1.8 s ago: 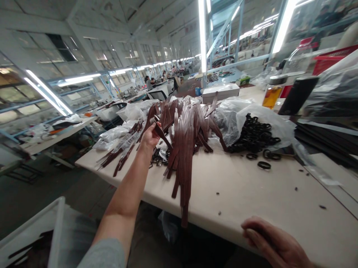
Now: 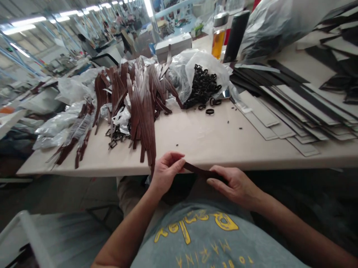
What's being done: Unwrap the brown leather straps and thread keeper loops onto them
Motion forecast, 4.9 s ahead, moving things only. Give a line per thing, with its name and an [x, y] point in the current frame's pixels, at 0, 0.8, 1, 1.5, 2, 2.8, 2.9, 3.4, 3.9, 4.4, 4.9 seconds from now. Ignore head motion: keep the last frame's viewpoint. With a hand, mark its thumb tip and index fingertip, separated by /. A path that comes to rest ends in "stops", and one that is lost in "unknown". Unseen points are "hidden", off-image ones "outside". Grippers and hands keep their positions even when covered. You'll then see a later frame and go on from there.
brown leather strap: [208, 174] [198, 167] [199, 167] [205, 157] [201, 167] [206, 156] [207, 156] [207, 154] [196, 153] [195, 163] [194, 167]
small metal keeper loop: hidden hidden hidden hidden hidden hidden hidden [168, 114] [184, 148] [188, 159] [185, 163]
left hand: [187, 160]/[184, 158] [198, 159]/[193, 150] [201, 160]/[197, 151] [204, 149]/[200, 141] [200, 169]/[207, 163] [179, 127]/[179, 129] [170, 117]/[170, 116] [167, 116]/[168, 115] [184, 153]/[183, 145] [193, 167]/[186, 157] [188, 169]/[181, 164]
right hand: [207, 180]/[210, 183] [197, 169]/[198, 172] [198, 169]/[200, 173] [202, 158]/[204, 161] [203, 169]/[205, 177] [206, 157]/[207, 164] [207, 157]/[208, 163] [206, 156]/[207, 162] [196, 156]/[198, 162] [195, 165]/[197, 170] [195, 171]/[198, 174]

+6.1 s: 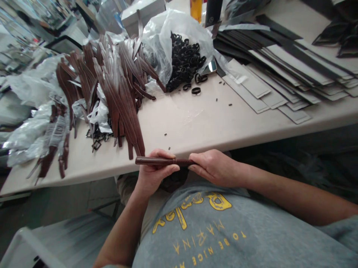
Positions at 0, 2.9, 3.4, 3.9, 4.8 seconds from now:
brown leather strap: [179, 162] hidden [180, 170] [184, 174] [138, 146]
clear plastic sleeve: hidden [102, 124] [117, 136] [123, 130] [131, 131]
left hand: [180, 166]/[174, 160] [104, 124]/[107, 128] [138, 150]/[142, 151] [145, 146]/[145, 144] [159, 168]/[151, 155]

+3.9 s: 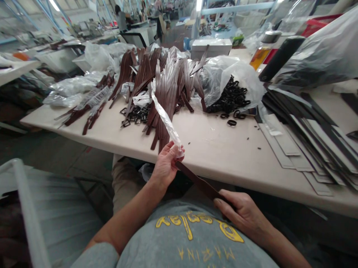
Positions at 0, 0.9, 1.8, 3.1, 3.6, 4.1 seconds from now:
brown leather strap: [202, 186] [173, 142] [213, 184] [191, 171] [194, 173] [191, 173]
clear plastic sleeve: [167, 124] [172, 128] [163, 139] [180, 155] [185, 161] [188, 169]
left hand: [179, 145]/[175, 143] [182, 169]/[175, 155] [182, 146]/[182, 151] [195, 173]/[197, 168] [184, 162]/[188, 158] [177, 158]/[180, 152]
right hand: [214, 199]/[224, 213] [179, 155]/[177, 157] [219, 194]/[221, 205] [201, 186]/[204, 197] [206, 188]/[209, 199] [208, 190]/[212, 200]

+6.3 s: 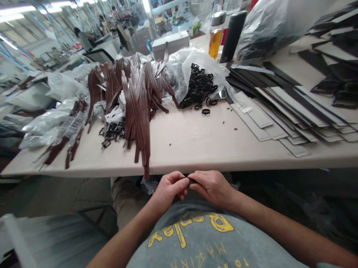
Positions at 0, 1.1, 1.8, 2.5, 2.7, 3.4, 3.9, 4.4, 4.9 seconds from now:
brown leather strap: [191, 180] [213, 158] [229, 141] [227, 142] [226, 142] [202, 153] [181, 162] [177, 168] [175, 170]
small metal keeper loop: hidden hidden hidden hidden hidden [165, 140] [177, 162] [174, 168] [168, 168]
left hand: [190, 179]/[185, 187] [212, 158]/[205, 156] [175, 141]/[174, 139] [168, 111]/[171, 110] unknown
right hand: [190, 185]/[188, 182] [217, 161]/[218, 168] [227, 144]/[224, 150] [226, 145]/[223, 149] [225, 146]/[222, 150] [202, 155]/[205, 167] [176, 166]/[176, 174] [174, 171]/[174, 178] [175, 174]/[173, 176]

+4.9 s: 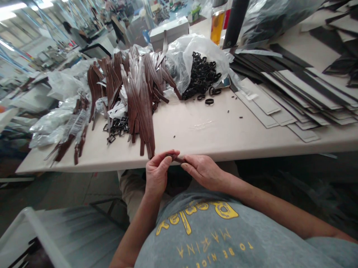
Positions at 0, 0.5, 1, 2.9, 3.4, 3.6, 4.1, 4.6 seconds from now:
brown leather strap: [181, 160] [181, 161] [175, 160] [5, 116] hidden hidden hidden hidden
brown leather strap: hidden hidden hidden hidden [140, 115] [140, 116] [170, 135] [181, 144]
left hand: [173, 156]/[173, 152] [172, 158]/[173, 153] [181, 164]/[181, 158] outside [144, 114]/[135, 114] [142, 111]/[137, 111] [156, 110]/[156, 114] [166, 130]/[167, 127]
right hand: [181, 164]/[179, 166] [185, 168]/[187, 170] [181, 168]/[181, 169] [210, 137]/[211, 134] [209, 138]/[208, 136] [208, 138]/[207, 136] [201, 134]/[196, 137] [203, 163]/[205, 170]

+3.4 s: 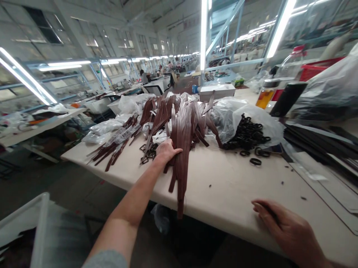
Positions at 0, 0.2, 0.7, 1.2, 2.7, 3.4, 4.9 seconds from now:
brown leather strap: [177, 149] [176, 149] [211, 186] [224, 204] [232, 239] [243, 240] [273, 212]
left hand: [181, 149]/[173, 146] [180, 146]/[175, 144] [204, 157]/[199, 158] [212, 182]/[210, 176] [235, 232]/[230, 249] [240, 245]/[231, 246] [166, 155]/[166, 156]
right hand: [256, 209]/[253, 204] [257, 210]/[253, 204] [254, 205]/[241, 202] [254, 248]/[252, 259] [229, 242]/[233, 249] [240, 246]/[246, 260] [274, 223]/[267, 220]

